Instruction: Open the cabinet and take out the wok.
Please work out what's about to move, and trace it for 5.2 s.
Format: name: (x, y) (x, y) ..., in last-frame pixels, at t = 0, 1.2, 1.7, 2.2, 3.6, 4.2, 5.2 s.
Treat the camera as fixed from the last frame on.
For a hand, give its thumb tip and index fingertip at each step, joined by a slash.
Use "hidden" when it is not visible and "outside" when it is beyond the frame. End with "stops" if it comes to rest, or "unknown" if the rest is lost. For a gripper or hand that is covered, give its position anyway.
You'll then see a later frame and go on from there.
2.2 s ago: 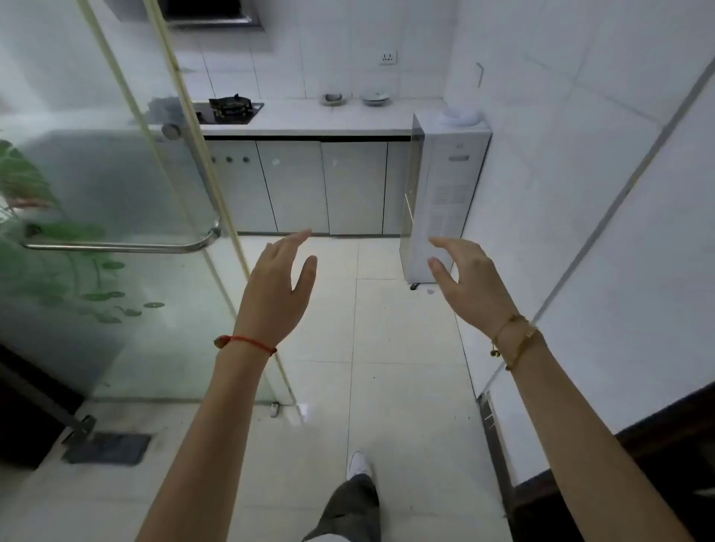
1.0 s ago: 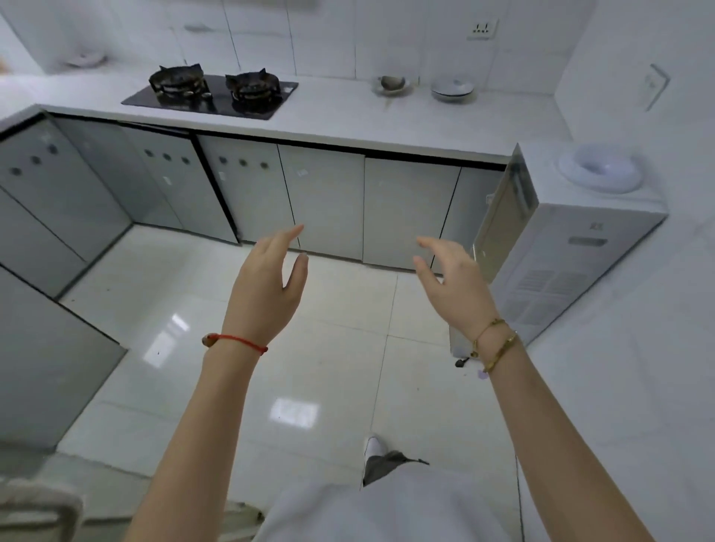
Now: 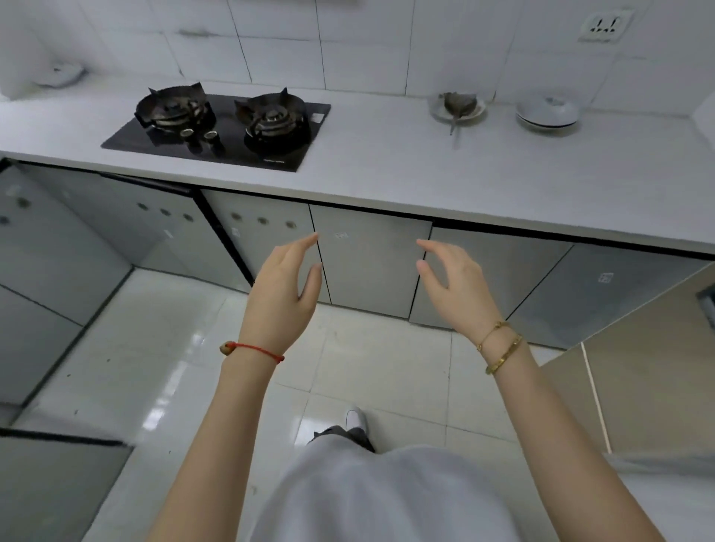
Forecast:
grey cabinet door with black frame: (483, 279) (483, 279) (483, 279) (483, 279) (465, 279) (464, 306) (509, 334)
left hand: (317, 265)/(316, 235) (378, 173)/(385, 159) (408, 223)/(414, 215) (412, 256)/(417, 247) (425, 263)/(427, 255) (442, 307)/(440, 298) (508, 369)/(521, 351)
right hand: (422, 262)/(420, 244) (454, 196)/(452, 192) (458, 228)/(456, 225) (444, 249)/(444, 248) (438, 232)/(437, 234) (450, 271)/(457, 275) (537, 344)/(546, 339)

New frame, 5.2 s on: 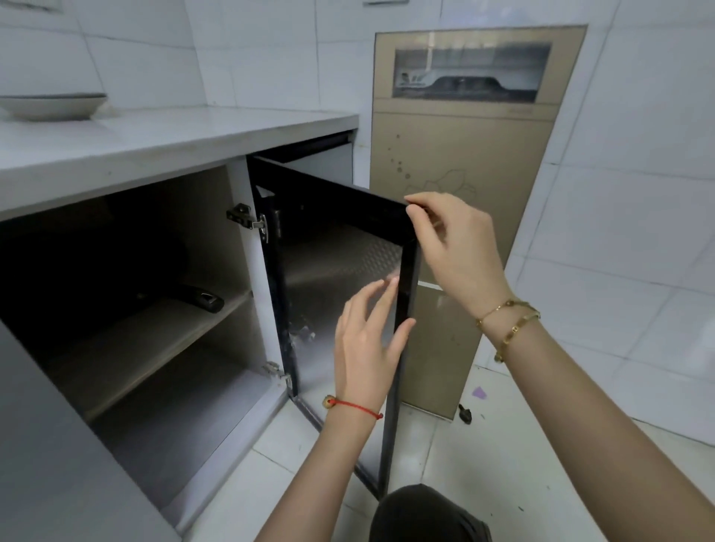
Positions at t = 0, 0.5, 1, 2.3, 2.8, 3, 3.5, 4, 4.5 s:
grey cabinet door with black frame: (333, 318) (351, 307) (353, 300) (353, 300) (367, 294) stops
black wok with long handle: (112, 257) (112, 257) (112, 257) (112, 257) (112, 257) (112, 257) (112, 257) (112, 257) (87, 279)
left hand: (410, 318)/(391, 277) (437, 297)/(425, 253) (440, 288)/(433, 248) (423, 291)/(416, 256) (328, 305)/(316, 277) (251, 327)/(237, 301) (128, 360)/(109, 339) (140, 319)/(137, 318) (156, 297)/(168, 298)
right hand: (415, 202)/(405, 198) (461, 195)/(453, 173) (466, 190)/(459, 162) (465, 193)/(462, 160) (383, 211)/(370, 188) (308, 243)/(299, 229) (182, 288)/(176, 274) (173, 280)/(174, 268) (165, 295)/(175, 300)

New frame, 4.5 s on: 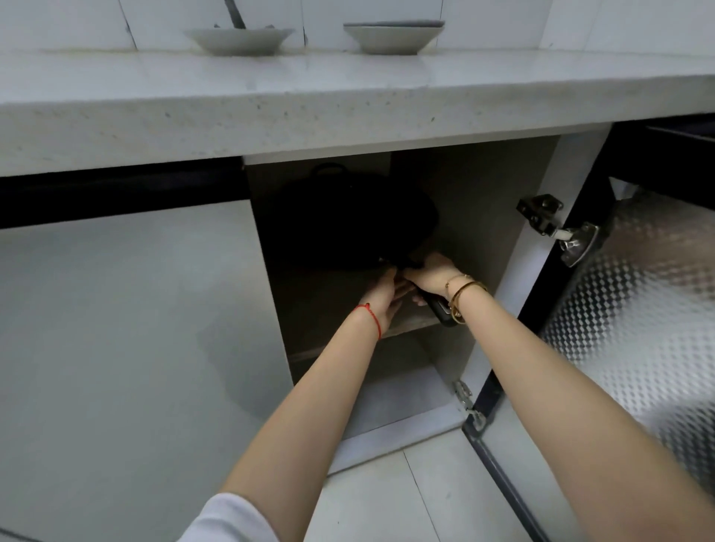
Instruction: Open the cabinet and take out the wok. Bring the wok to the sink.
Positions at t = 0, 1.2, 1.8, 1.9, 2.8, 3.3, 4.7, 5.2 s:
black wok with long handle: (349, 218) (375, 259) (440, 299) (468, 305) hidden hidden hidden hidden
left hand: (395, 272)/(403, 275) (425, 340)/(441, 341) outside outside unknown
right hand: (403, 273)/(409, 282) (418, 354)/(426, 358) outside outside unknown

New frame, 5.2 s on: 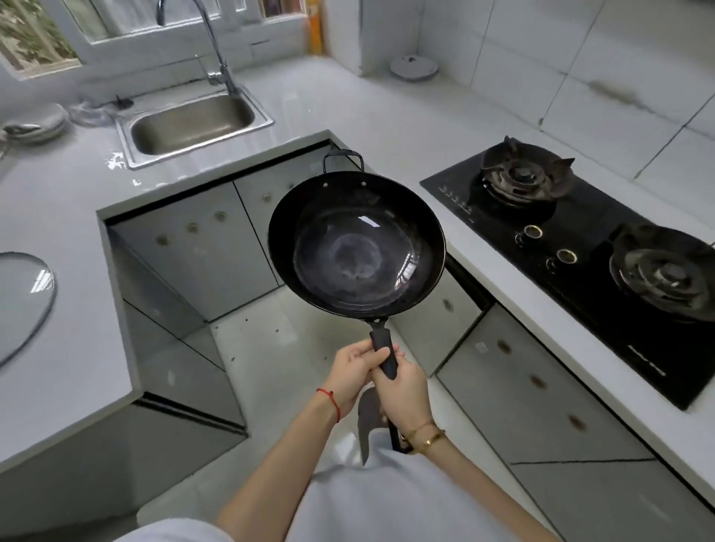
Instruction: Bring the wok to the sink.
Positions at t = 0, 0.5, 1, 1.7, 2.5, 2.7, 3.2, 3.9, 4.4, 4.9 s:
black wok with long handle: (356, 245) (350, 129) (375, 88) (419, 72) (427, 86) stops
left hand: (387, 354)/(395, 349) (375, 210)/(381, 209) (376, 152)/(382, 154) (380, 116)/(387, 122) (384, 124)/(391, 131) (382, 124)/(389, 131) (380, 125)/(387, 133) (363, 107)/(373, 103) stops
right hand: (375, 360)/(375, 366) (365, 213)/(366, 219) (366, 152)/(374, 153) (371, 113)/(374, 117) (376, 122)/(378, 130) (374, 124)/(375, 132) (373, 123)/(373, 134) (385, 121)/(400, 123) (388, 115)/(403, 116) (384, 111)/(399, 114)

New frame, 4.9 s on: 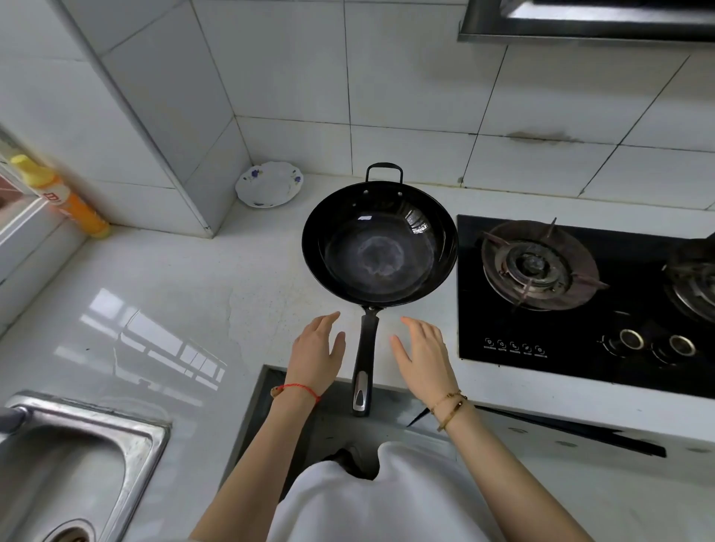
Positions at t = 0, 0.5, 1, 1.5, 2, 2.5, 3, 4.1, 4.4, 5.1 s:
black wok with long handle: (380, 245) (377, 242) (376, 240) (376, 240) (353, 237) (281, 287) (171, 422) outside outside outside
left hand: (343, 332)/(338, 313) (369, 317)/(371, 325) (377, 322)/(380, 334) (375, 323)/(382, 328) (369, 328)/(379, 332) (348, 378)/(355, 384) (291, 475)/(299, 467) outside outside outside
right hand: (394, 335)/(402, 316) (358, 333)/(371, 338) (361, 330)/(361, 337) (360, 332)/(361, 329) (356, 341)/(357, 335) (338, 396)/(333, 397) (294, 498)/(289, 502) outside outside outside

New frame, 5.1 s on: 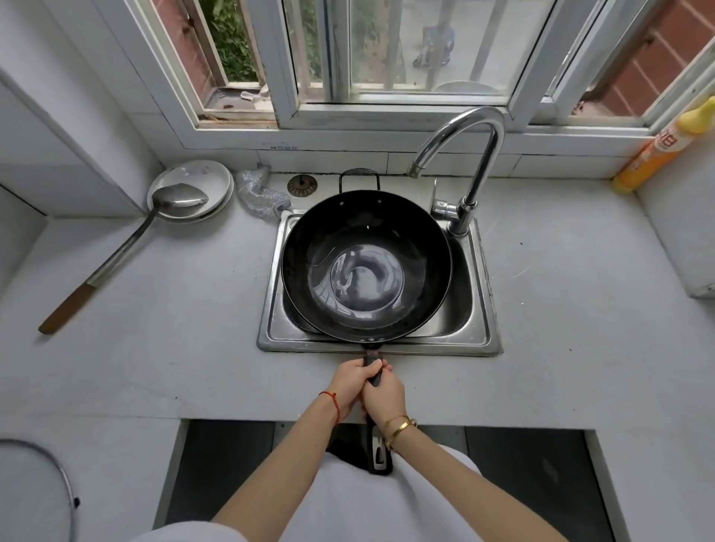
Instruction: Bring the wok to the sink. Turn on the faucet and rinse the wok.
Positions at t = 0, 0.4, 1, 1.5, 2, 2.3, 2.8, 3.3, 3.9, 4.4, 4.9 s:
left hand: (381, 365)/(390, 366) (381, 365)/(387, 366) (381, 366)/(386, 368) (382, 366)/(387, 369) (382, 364)/(387, 368) (383, 364)/(388, 368) (381, 365)/(388, 368) (385, 363)/(387, 373) (385, 365)/(389, 369) (399, 367)/(408, 369) (396, 364)/(399, 374)
right hand: (366, 377)/(360, 381) (385, 366)/(390, 375) (451, 209)/(447, 198) (443, 204)/(436, 185) (438, 204)/(431, 186) (433, 206)/(426, 188) (444, 257)/(437, 267) (362, 395)/(369, 389) (366, 381)/(363, 396) (378, 382)/(377, 385) (380, 384)/(377, 396)

